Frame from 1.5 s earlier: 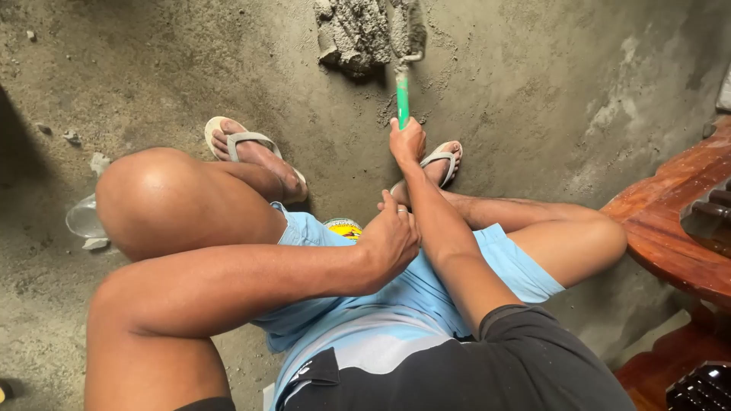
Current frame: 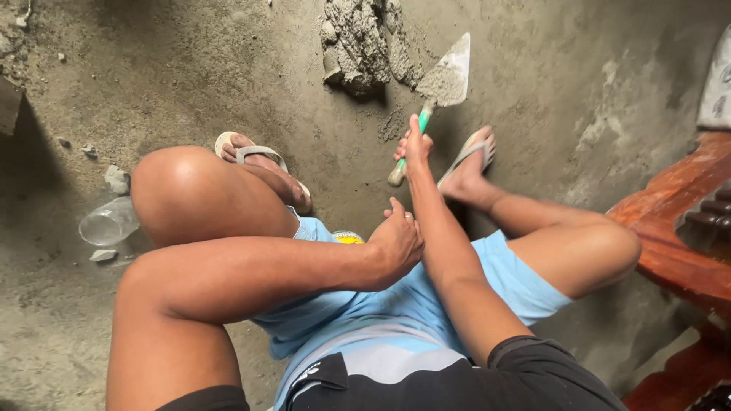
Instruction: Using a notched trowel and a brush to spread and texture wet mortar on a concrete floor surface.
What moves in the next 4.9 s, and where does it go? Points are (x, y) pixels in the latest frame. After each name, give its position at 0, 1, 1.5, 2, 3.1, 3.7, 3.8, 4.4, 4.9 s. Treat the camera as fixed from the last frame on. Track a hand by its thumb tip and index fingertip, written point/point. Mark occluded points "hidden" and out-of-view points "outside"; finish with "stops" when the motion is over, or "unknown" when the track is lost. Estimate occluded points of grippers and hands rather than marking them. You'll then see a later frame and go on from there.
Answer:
green-handled metal trowel: (429, 106) (408, 118) (431, 113) (410, 66) (395, 115) (388, 116) (379, 108) (368, 117) (374, 128)
left hand: (407, 244)/(402, 232) (401, 245)/(411, 226) (386, 253)/(412, 226) (408, 250)/(410, 231) (400, 255)/(407, 238) (398, 252)/(404, 238) (398, 251)/(403, 236) (392, 250)/(401, 235) (388, 257)/(402, 238)
right hand: (417, 117)/(408, 135) (415, 125)/(392, 143) (435, 120)/(417, 141) (416, 66)/(412, 100) (374, 164)/(395, 137) (384, 174)/(395, 150) (380, 165)/(390, 143) (383, 161)/(388, 155) (386, 161)/(394, 163)

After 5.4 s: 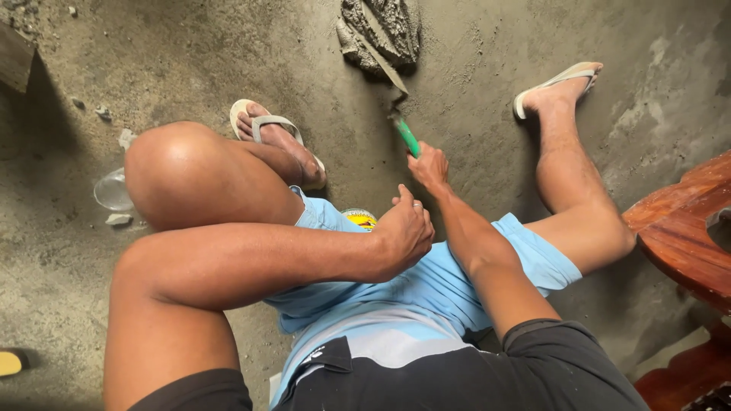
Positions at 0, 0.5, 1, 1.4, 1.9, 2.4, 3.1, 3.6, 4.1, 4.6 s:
green-handled metal trowel: (396, 116) (409, 119) (391, 86) (386, 88) (422, 65) (420, 62) (375, 73) (355, 61) (379, 49) (420, 72)
right hand: (407, 155)/(416, 153) (414, 153)/(432, 163) (393, 118)/(409, 129) (390, 115)/(402, 119) (419, 89)/(423, 113) (421, 86)/(415, 99) (379, 106)/(381, 117) (355, 96)/(365, 98) (379, 88)/(379, 95) (425, 96)/(411, 116)

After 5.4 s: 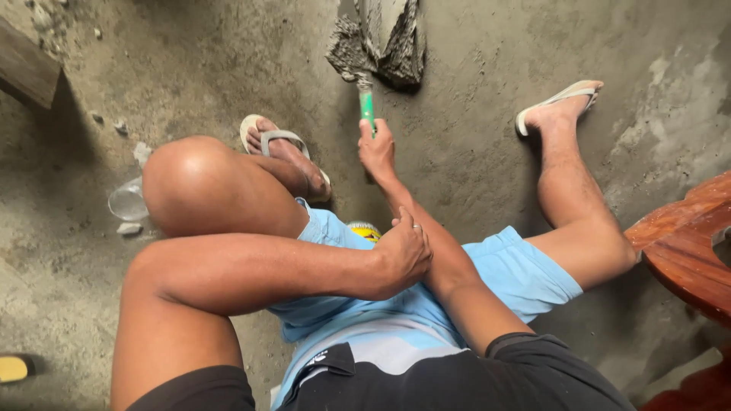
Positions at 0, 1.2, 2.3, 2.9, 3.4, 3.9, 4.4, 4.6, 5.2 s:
green-handled metal trowel: (364, 88) (409, 107) (401, 106) (427, 128) (419, 111) (413, 118) (417, 139) (412, 138) (409, 142)
right hand: (368, 122)/(365, 129) (414, 126)/(396, 142) (407, 127)/(398, 145) (434, 145)/(413, 163) (423, 130)/(403, 150) (415, 137)/(395, 154) (420, 155)/(396, 169) (415, 154)/(392, 167) (409, 157)/(389, 169)

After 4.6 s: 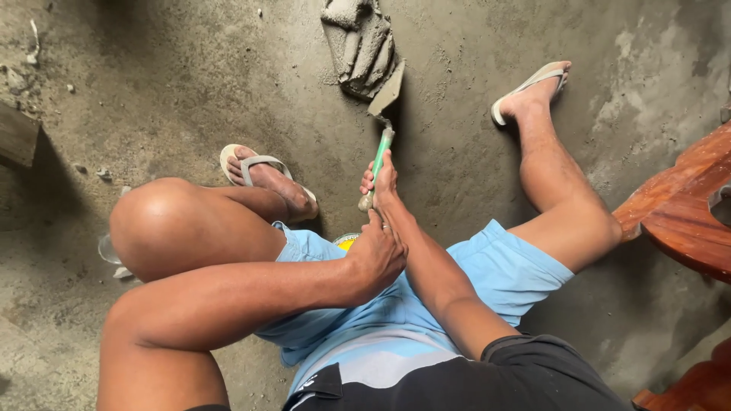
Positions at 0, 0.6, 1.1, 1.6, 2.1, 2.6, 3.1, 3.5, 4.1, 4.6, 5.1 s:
green-handled metal trowel: (387, 132) (385, 137) (377, 109) (375, 87) (369, 63) (365, 61) (374, 109) (371, 123) (384, 134) (390, 136) (391, 134)
left hand: (392, 252)/(387, 241) (396, 250)/(392, 230) (386, 253)/(377, 255) (391, 256)/(383, 262) (394, 264)/(382, 263) (397, 267)/(384, 262) (394, 266)/(381, 264) (391, 262)/(381, 257) (391, 258)/(379, 255) (385, 259)/(375, 256) (382, 257)/(374, 250)
right hand: (392, 149)/(372, 165) (387, 152)/(369, 168) (376, 124)/(359, 142) (374, 100)/(356, 117) (371, 75)/(350, 93) (366, 74)/(349, 96) (373, 122)/(354, 142) (369, 136)/(351, 155) (382, 147)/(362, 168) stops

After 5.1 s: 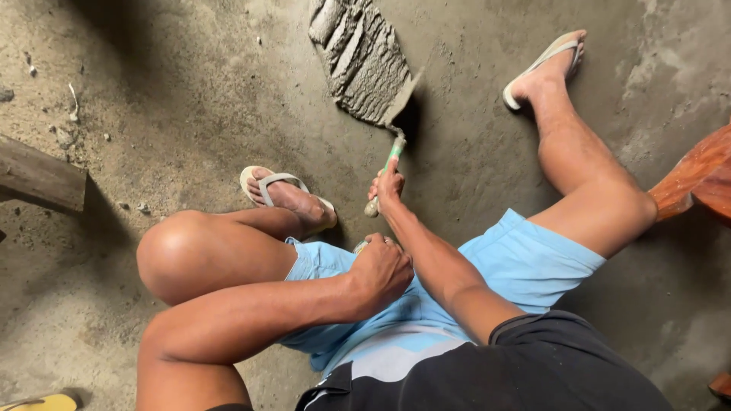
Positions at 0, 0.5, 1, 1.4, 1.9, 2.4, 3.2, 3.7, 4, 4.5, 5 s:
green-handled metal trowel: (400, 140) (360, 87) (335, 52) (355, 74) (375, 105) (395, 135) (403, 151) (400, 141) (366, 90) (348, 58) (388, 96)
right hand: (397, 157)/(379, 176) (361, 109)/(344, 132) (336, 70)/(325, 94) (354, 92)/(340, 112) (374, 121)/(360, 143) (393, 151)/(376, 169) (399, 166)/(381, 186) (394, 158)/(379, 179) (362, 112)/(354, 136) (347, 81)/(337, 103) (382, 113)/(370, 134)

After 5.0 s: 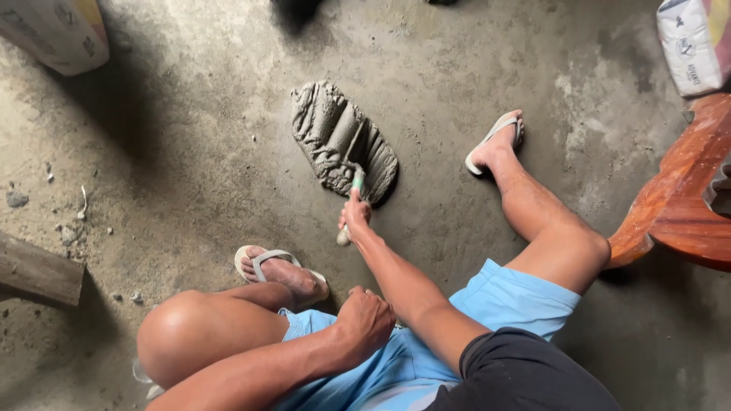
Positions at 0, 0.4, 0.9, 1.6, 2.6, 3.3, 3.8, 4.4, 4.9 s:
green-handled metal trowel: (359, 174) (383, 204) (388, 215) (306, 141) (363, 203) (387, 229) (397, 238) (367, 191) (323, 146)
left hand: (382, 318)/(371, 321) (381, 318)/(370, 325) (380, 321)/(371, 320) (381, 332)/(374, 322) (381, 326)/(372, 322) (376, 324)/(368, 322) (374, 325)/(364, 326) (370, 330)/(362, 330) (372, 324)/(366, 323)
right hand: (356, 188)/(347, 206) (380, 217)/(365, 235) (386, 227)/(370, 245) (310, 156)/(305, 178) (364, 217)/(351, 234) (386, 241)/(368, 256) (393, 250)/(377, 266) (369, 204)/(355, 222) (324, 159)/(312, 175)

